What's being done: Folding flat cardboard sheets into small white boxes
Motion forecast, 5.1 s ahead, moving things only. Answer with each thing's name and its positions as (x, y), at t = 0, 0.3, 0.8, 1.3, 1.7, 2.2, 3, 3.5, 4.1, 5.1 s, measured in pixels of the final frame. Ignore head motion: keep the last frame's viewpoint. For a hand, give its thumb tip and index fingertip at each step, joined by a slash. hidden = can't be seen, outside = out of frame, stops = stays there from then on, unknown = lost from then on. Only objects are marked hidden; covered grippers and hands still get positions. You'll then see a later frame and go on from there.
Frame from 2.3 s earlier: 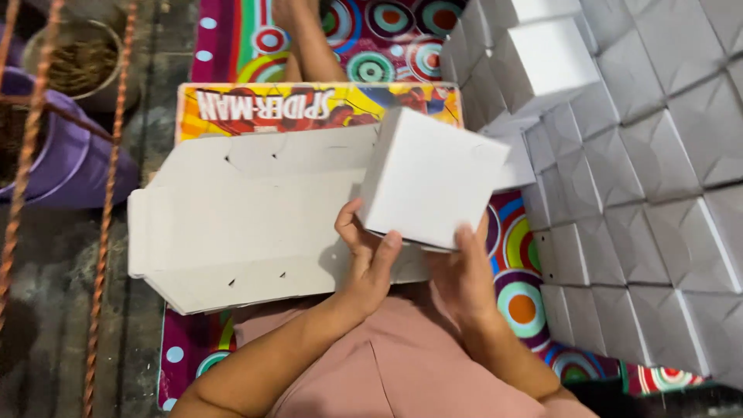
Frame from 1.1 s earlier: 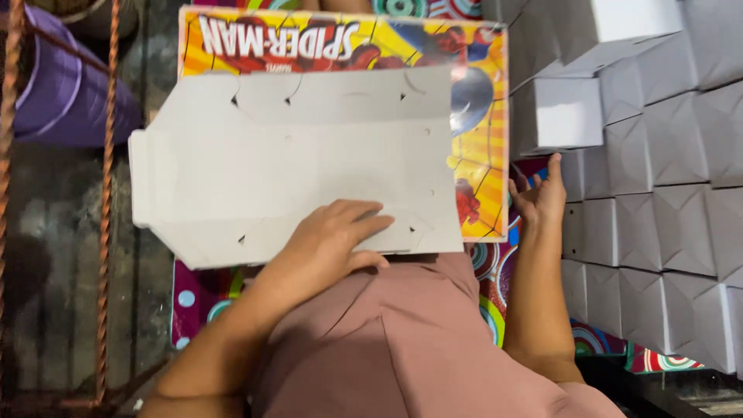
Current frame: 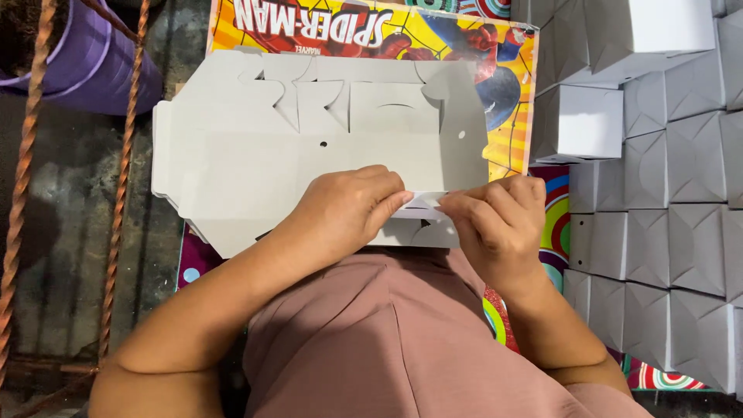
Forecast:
white fold-up cardboard box: (325, 149) (318, 151) (353, 159) (393, 134) (412, 120) (430, 114) (439, 148) (376, 196) (419, 213) (425, 204)
left hand: (405, 195)/(398, 204) (403, 201)/(396, 207) (336, 208)/(312, 172) (403, 193)/(395, 153) (409, 197)/(414, 166) (432, 216)/(446, 180) (371, 219)/(387, 219) (274, 242)/(297, 244) (343, 191)/(382, 170) (369, 237)/(404, 225)
right hand: (450, 194)/(447, 202) (421, 211)/(429, 195) (480, 195)/(495, 197) (461, 194)/(472, 185) (445, 204)/(450, 198) (445, 211)/(454, 197) (653, 189)/(646, 154) (494, 221)/(512, 135) (431, 251)/(504, 191) (474, 202)/(491, 158)

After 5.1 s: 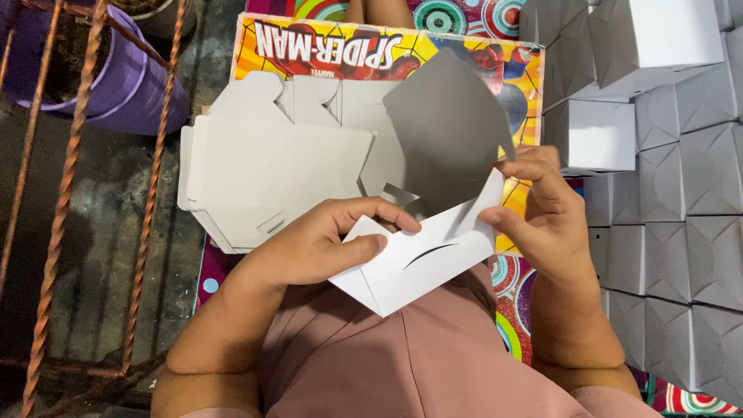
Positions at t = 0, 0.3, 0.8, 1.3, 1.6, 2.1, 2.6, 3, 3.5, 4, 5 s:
white fold-up cardboard box: (430, 209) (439, 222) (441, 231) (444, 221) (449, 209) (449, 223) (452, 224) (457, 223) (455, 177) (406, 166) (415, 165)
left hand: (381, 245)/(414, 233) (401, 242)/(427, 239) (423, 251)/(443, 241) (384, 232)/(402, 213) (332, 234)/(336, 218) (417, 243)/(420, 201) (417, 230)/(442, 206) (423, 231)/(430, 188) (349, 200)/(429, 178) (305, 179)/(383, 153) (354, 174)/(411, 186)
right hand: (484, 212)/(500, 169) (510, 222)/(514, 189) (461, 241)/(469, 219) (455, 310)/(469, 220) (450, 299)/(478, 207) (443, 311)/(465, 224) (449, 310)/(471, 227) (451, 308)/(483, 231) (437, 266)/(522, 217) (488, 277)/(504, 241) (447, 229)/(467, 181)

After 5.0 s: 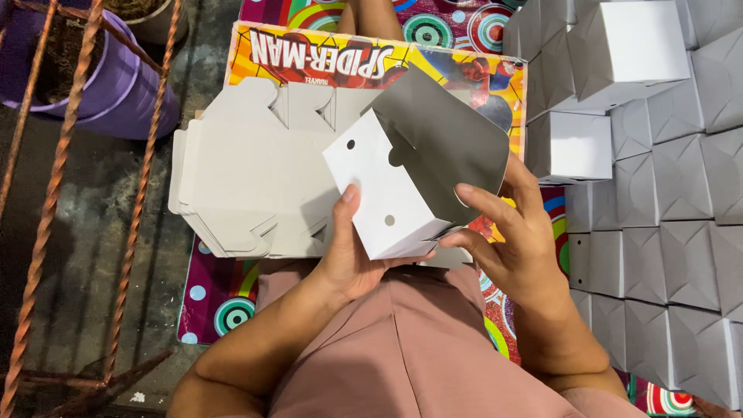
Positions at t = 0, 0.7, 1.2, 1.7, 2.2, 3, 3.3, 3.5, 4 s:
white fold-up cardboard box: (409, 168) (408, 172) (396, 195) (421, 205) (420, 213) (418, 206) (429, 206) (437, 176) (433, 178)
left hand: (350, 177)/(403, 190) (355, 186)/(413, 184) (352, 192)/(402, 188) (421, 289)/(348, 169) (409, 280)/(362, 195) (418, 296)/(349, 172) (410, 269)/(363, 170) (395, 224)/(382, 180) (407, 237)/(356, 158)
right hand: (439, 231)/(459, 183) (447, 229)/(450, 204) (442, 251)/(459, 216) (550, 265)/(513, 206) (488, 194)/(471, 198) (515, 316)/(502, 195) (446, 269)/(463, 164) (422, 243)/(486, 150) (422, 245)/(478, 162)

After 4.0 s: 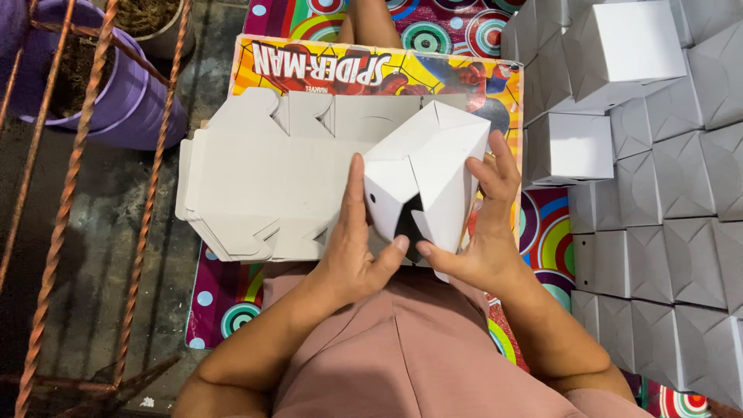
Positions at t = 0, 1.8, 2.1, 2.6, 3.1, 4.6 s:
white fold-up cardboard box: (427, 180) (466, 144) (590, 148) (597, 142) (598, 130) (595, 131)
left hand: (403, 238)/(352, 162) (453, 262)/(381, 185) (424, 243)/(376, 166) (411, 234)/(386, 171) (408, 249)/(408, 204) (389, 208)/(385, 209)
right hand: (419, 246)/(471, 164) (477, 221)/(493, 183) (614, 205)/(599, 177) (581, 166)/(630, 180) (580, 151)/(622, 160) (447, 206)/(443, 206)

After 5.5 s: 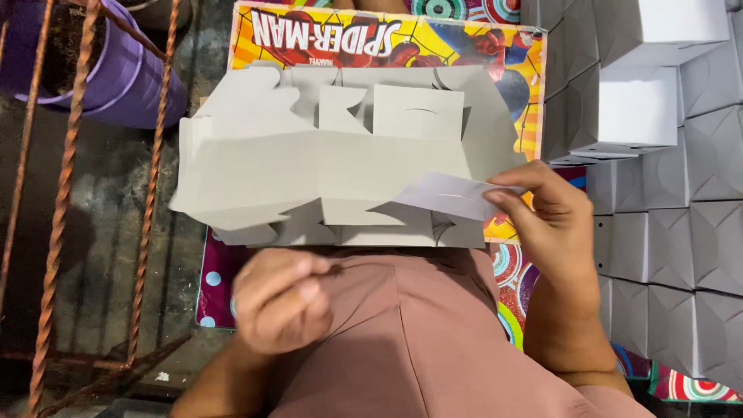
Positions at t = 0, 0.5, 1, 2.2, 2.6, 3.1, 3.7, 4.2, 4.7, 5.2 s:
white fold-up cardboard box: (354, 163) (379, 144) (397, 138) (403, 152) (436, 185) (409, 164) (421, 183) (409, 187) (403, 195) (407, 193)
left hand: (321, 287)/(312, 267) (391, 201)/(392, 180) (416, 202)/(423, 185) (397, 239)/(385, 223) (367, 241)/(412, 228) (386, 240)/(392, 177) (382, 277)/(400, 228) (404, 284)/(390, 237) (383, 228)/(356, 224) (389, 218)/(392, 215)
right hand: (488, 193)/(493, 186) (478, 200)/(479, 187) (464, 205)/(464, 196) (582, 220)/(611, 167) (485, 260)/(485, 193) (527, 251)/(523, 224) (448, 194)/(465, 155) (421, 254)/(416, 199) (406, 254)/(417, 204) (403, 253)/(417, 204)

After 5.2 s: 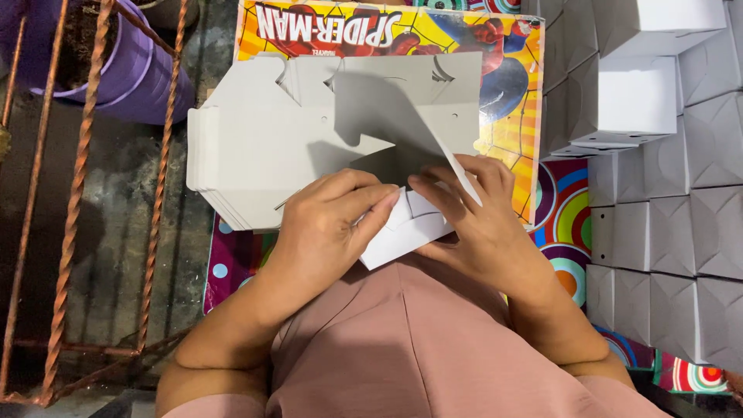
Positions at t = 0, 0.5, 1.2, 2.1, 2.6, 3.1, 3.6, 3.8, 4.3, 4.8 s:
white fold-up cardboard box: (406, 174) (405, 179) (393, 185) (405, 143) (400, 149) (392, 151) (391, 153) (383, 171) (410, 184) (415, 190)
left hand: (388, 195)/(392, 192) (384, 189)/(368, 199) (386, 200)/(384, 193) (318, 194)/(384, 162) (314, 187)/(371, 162) (348, 192)/(400, 169) (350, 192)/(398, 175) (350, 193)/(396, 180) (419, 265)/(336, 165) (411, 263)/(365, 176)
right hand: (404, 233)/(415, 182) (410, 234)/(421, 188) (399, 233)/(411, 185) (413, 227)/(431, 173) (509, 203)/(570, 136) (444, 225)/(443, 185) (428, 205)/(447, 181) (423, 219)/(453, 170) (474, 196)/(473, 151) (483, 161)/(449, 166)

